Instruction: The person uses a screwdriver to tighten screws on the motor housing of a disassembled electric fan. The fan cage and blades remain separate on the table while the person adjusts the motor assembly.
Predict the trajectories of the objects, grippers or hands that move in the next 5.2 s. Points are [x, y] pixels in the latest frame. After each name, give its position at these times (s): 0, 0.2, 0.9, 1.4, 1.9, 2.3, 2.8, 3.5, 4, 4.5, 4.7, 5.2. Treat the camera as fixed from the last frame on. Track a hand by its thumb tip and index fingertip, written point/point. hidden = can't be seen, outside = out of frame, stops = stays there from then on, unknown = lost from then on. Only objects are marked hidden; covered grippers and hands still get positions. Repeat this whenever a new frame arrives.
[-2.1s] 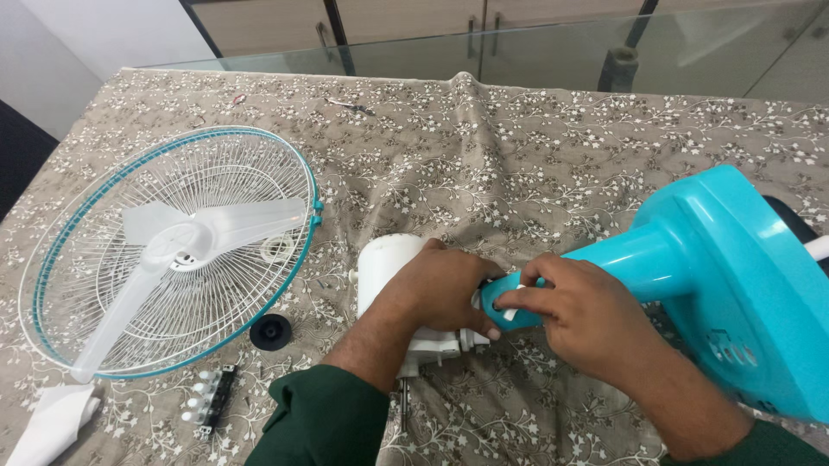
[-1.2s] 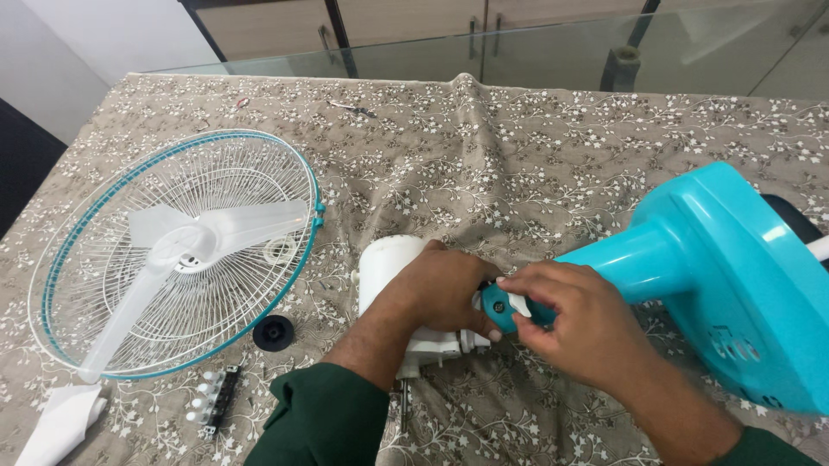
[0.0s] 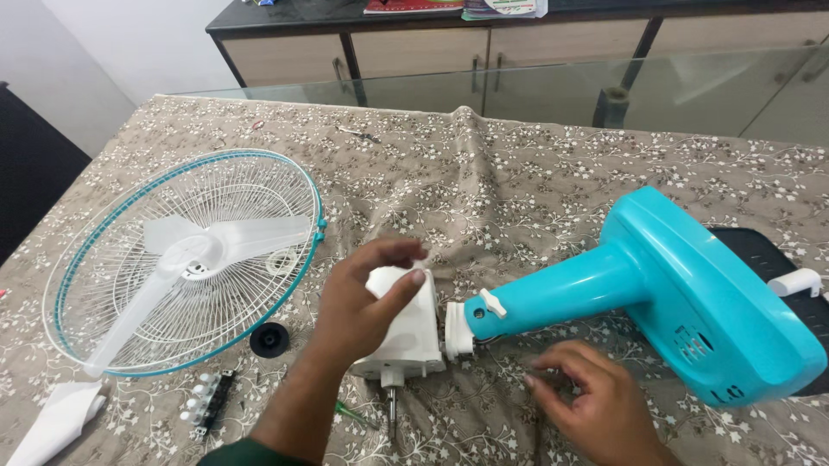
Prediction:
green-handled screwdriver: [355, 416] [355, 416] [355, 416] [355, 416] [339, 418] [455, 406] [571, 309] [490, 260] [485, 258] [486, 262] [488, 265] [481, 266]
left hand: [420, 280]/[418, 248] [409, 366]/[385, 289] [428, 360]/[410, 308] [356, 356]/[352, 334] [325, 408]/[328, 400] [421, 407]/[440, 387] [526, 383]/[502, 363] [501, 339]/[494, 343] [495, 341]/[503, 327] [497, 342]/[506, 318] [498, 343]/[504, 319] [500, 341]/[505, 335]
right hand: [529, 384]/[533, 359] [547, 351]/[550, 298] [531, 329]/[508, 268] [523, 329]/[513, 257] [422, 442]/[420, 418] [470, 429]/[451, 381] [558, 323]/[587, 264] [481, 279]/[487, 226] [478, 274]/[484, 225] [485, 263]/[479, 239] [482, 269]/[490, 241] [473, 263]/[465, 240]

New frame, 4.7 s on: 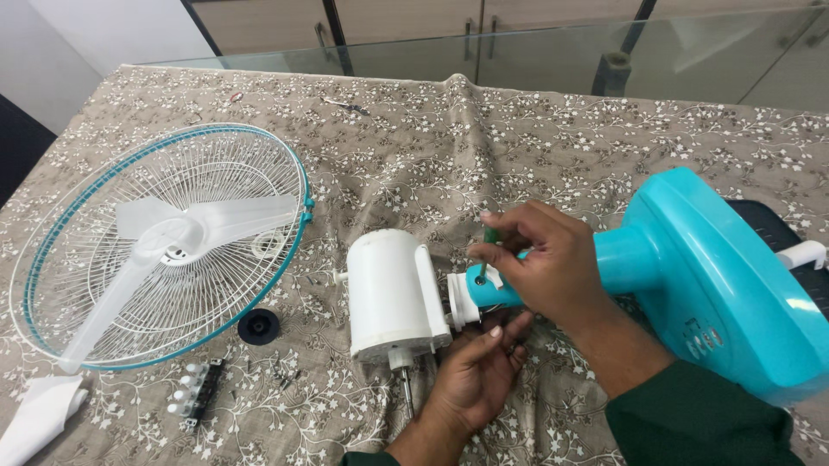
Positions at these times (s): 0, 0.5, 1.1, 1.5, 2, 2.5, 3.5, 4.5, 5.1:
green-handled screwdriver: [487, 250] [483, 257] [482, 263] [478, 263] [495, 255] [474, 254] [474, 253] [523, 272] [554, 343]
left hand: [495, 330]/[502, 304] [497, 327]/[502, 321] [494, 328]/[505, 314] [494, 330]/[505, 316] [494, 329]/[510, 322] [496, 329]/[508, 316] [496, 331]/[507, 316] [491, 327]/[514, 322] [534, 369]/[547, 353]
right hand: [479, 253]/[488, 223] [470, 248]/[461, 223] [468, 250]/[464, 226] [466, 257]/[459, 223] [473, 250]/[490, 220] [472, 256]/[460, 217] [471, 263]/[452, 219] [503, 270]/[539, 228] [523, 347]/[548, 285]

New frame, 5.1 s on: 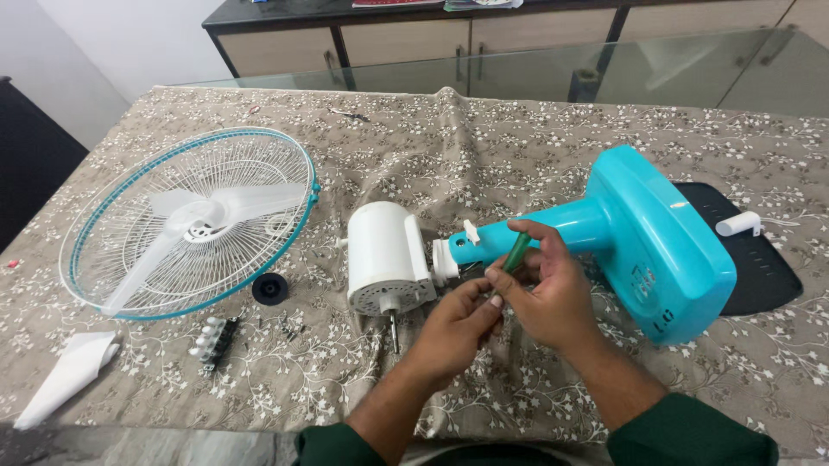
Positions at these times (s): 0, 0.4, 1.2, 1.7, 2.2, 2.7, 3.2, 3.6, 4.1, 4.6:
turquoise fan body with white motor: [554, 229] [554, 229] [554, 229] [552, 224] [588, 247] [584, 250] [577, 252] [567, 248] stops
green-handled screwdriver: [512, 260] [312, 250] [305, 288] [301, 309] stops
left hand: [503, 296]/[515, 287] [319, 287]/[332, 278] [374, 329]/[373, 291] [396, 300]/[396, 302] [422, 205]/[420, 204] [420, 198]/[419, 188] [348, 222]/[350, 213] [225, 304]/[220, 295] [244, 342]/[239, 327] [230, 348]/[222, 331]
right hand: [491, 272]/[510, 223] [497, 254]/[512, 221] [505, 268]/[506, 219] [503, 254]/[491, 213] [543, 276]/[537, 232] [535, 276]/[522, 224] [515, 256]/[521, 199] [395, 283]/[404, 267] [310, 331]/[305, 319] [304, 332]/[303, 319]

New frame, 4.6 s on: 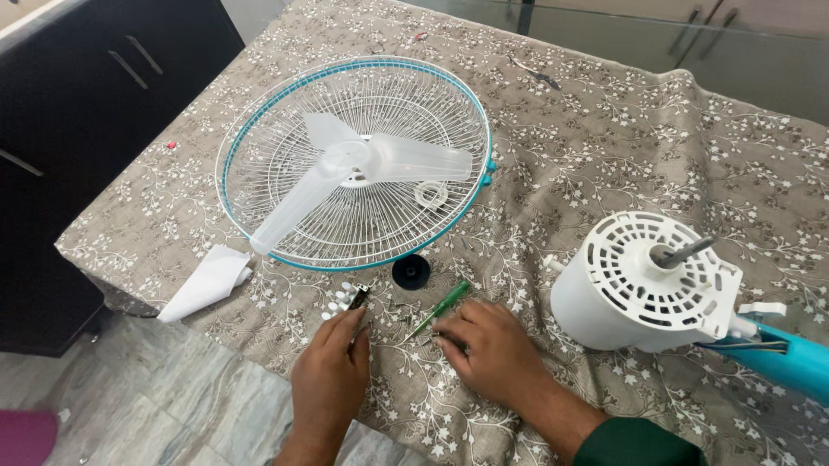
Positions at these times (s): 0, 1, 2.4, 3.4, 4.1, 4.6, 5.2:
turquoise fan body with white motor: [797, 362] [797, 362] [797, 362] [797, 362] outside outside outside
small metal pin: hidden [399, 304] hidden hidden hidden [751, 339] [752, 328]
left hand: [364, 334]/[359, 312] [392, 312]/[385, 306] [441, 333]/[432, 316] [628, 203]/[636, 203] [705, 296]/[709, 291] [759, 349]/[760, 347] [765, 346]/[756, 339]
right hand: [441, 344]/[442, 327] [445, 339]/[456, 333] [536, 389]/[536, 378] [765, 301]/[766, 290] [801, 318]/[805, 306] [767, 360]/[771, 344] [768, 333]/[781, 325]

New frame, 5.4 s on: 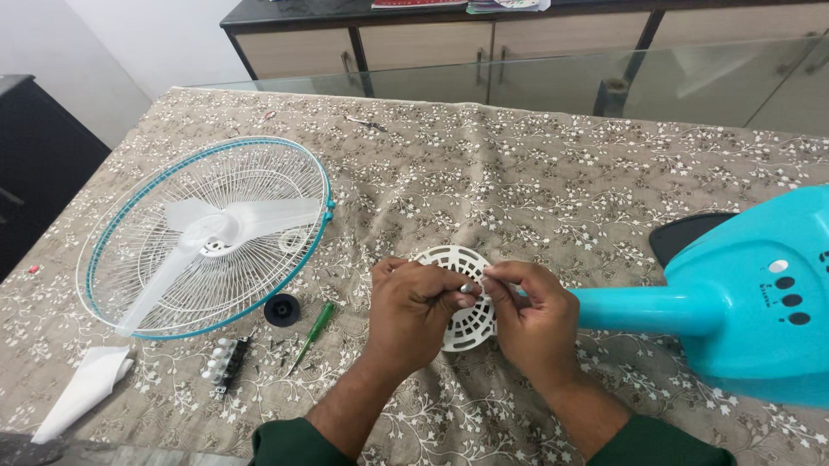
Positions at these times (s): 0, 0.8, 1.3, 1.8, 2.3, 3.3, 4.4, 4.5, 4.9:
right hand: [488, 279]/[493, 270] [490, 305]/[494, 291] [490, 308]/[486, 290] [487, 311]/[486, 292] [489, 307]/[486, 292] [486, 312]/[489, 297] [486, 307]/[488, 286] [485, 308]/[489, 290] [465, 320]/[480, 278]

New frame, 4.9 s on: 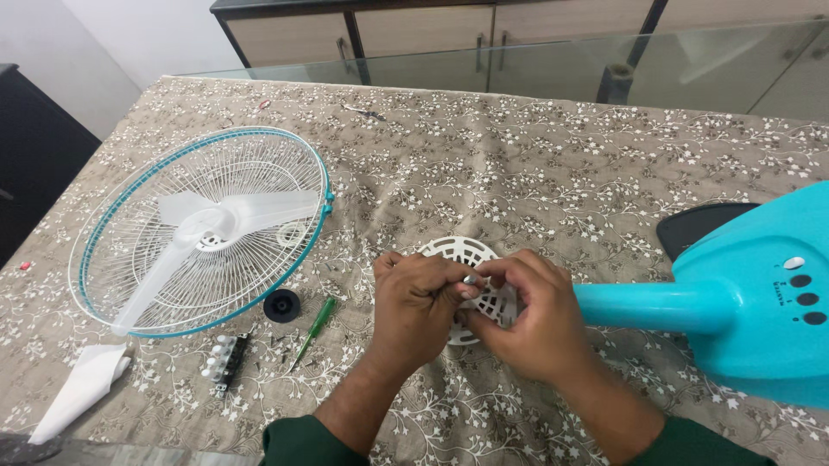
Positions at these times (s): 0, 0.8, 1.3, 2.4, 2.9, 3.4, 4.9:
turquoise fan body with white motor: [622, 306] [620, 310] [625, 306] [617, 306] [611, 302] [606, 295] [611, 299]
left hand: [477, 280]/[479, 281] [483, 294]/[480, 283] [481, 299]/[470, 255] [476, 297]/[476, 289] [473, 293]/[472, 288] [473, 286]/[472, 284] [472, 284]/[472, 283]
right hand: [467, 317]/[482, 274] [456, 296]/[460, 285] [465, 281]/[465, 267] [491, 304]/[499, 286] [496, 295]/[504, 280] [495, 294]/[504, 281] [490, 312]/[493, 293]

